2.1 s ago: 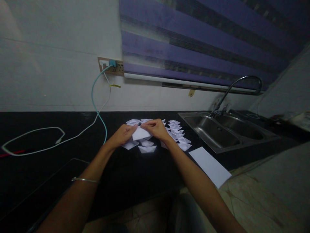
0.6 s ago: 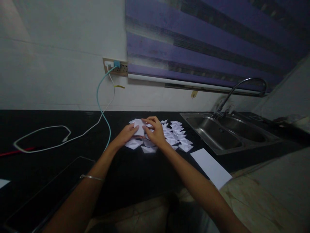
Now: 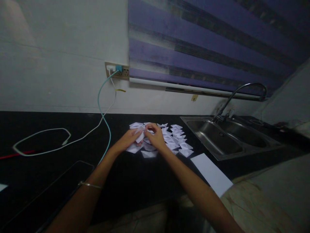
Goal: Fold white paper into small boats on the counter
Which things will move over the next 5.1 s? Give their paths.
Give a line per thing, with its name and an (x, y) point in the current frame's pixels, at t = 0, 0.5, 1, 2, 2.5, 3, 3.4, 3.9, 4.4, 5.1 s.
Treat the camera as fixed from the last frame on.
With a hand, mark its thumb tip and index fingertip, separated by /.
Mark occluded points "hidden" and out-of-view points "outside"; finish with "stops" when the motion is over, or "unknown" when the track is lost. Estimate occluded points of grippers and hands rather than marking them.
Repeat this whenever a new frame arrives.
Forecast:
folded white paper: (140, 135) (138, 133) (140, 128) (142, 130) (144, 133) (141, 132) (142, 132) (142, 134) (143, 136) (142, 130)
left hand: (144, 132)/(144, 137) (142, 127)/(144, 133) (145, 129)/(144, 131) (147, 130)/(146, 129) (145, 133)/(147, 129) (144, 131)/(145, 131) (144, 131)/(145, 134) (144, 131)/(145, 138) (144, 134)/(146, 138) (140, 130)/(142, 127)

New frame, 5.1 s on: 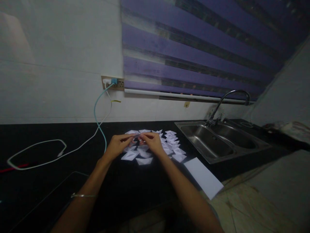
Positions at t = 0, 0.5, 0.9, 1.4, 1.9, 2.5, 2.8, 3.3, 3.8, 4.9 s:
folded white paper: (136, 138) (134, 131) (132, 132) (131, 132) (130, 133) (133, 136) stops
left hand: (134, 138)/(136, 135) (134, 138)/(133, 137) (135, 135)/(124, 128) (136, 135)/(131, 146) (135, 135)/(131, 146) (137, 137)/(133, 150) (136, 136)/(134, 150) (135, 134)/(131, 146) (137, 138)/(136, 142) (134, 139)/(132, 135)
right hand: (141, 135)/(138, 136) (139, 137)/(139, 137) (138, 136)/(142, 135) (138, 136)/(141, 135) (137, 137)/(140, 135) (136, 138)/(137, 142) (137, 137)/(138, 144) (134, 141)/(142, 142) (133, 146)/(136, 144) (141, 138)/(136, 131)

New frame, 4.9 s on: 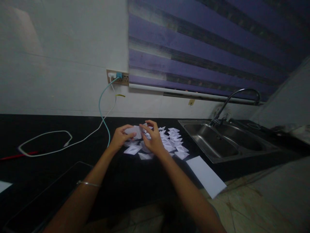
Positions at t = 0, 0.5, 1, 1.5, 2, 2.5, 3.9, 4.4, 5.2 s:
folded white paper: (137, 132) (139, 136) (141, 130) (140, 130) (138, 131) (138, 128) (139, 130) (140, 126) (139, 128)
left hand: (137, 134)/(135, 130) (137, 133)/(139, 132) (140, 132)/(138, 132) (138, 132)/(136, 127) (137, 137)/(137, 126) (136, 136)/(137, 126) (132, 131)/(132, 131) (132, 131)/(131, 129) (133, 134)/(134, 129)
right hand: (144, 133)/(139, 126) (144, 133)/(142, 127) (136, 137)/(142, 135) (139, 137)/(138, 133) (144, 137)/(141, 134) (146, 134)/(142, 131) (145, 134)/(143, 130) (150, 133)/(148, 129) (146, 134)/(145, 132)

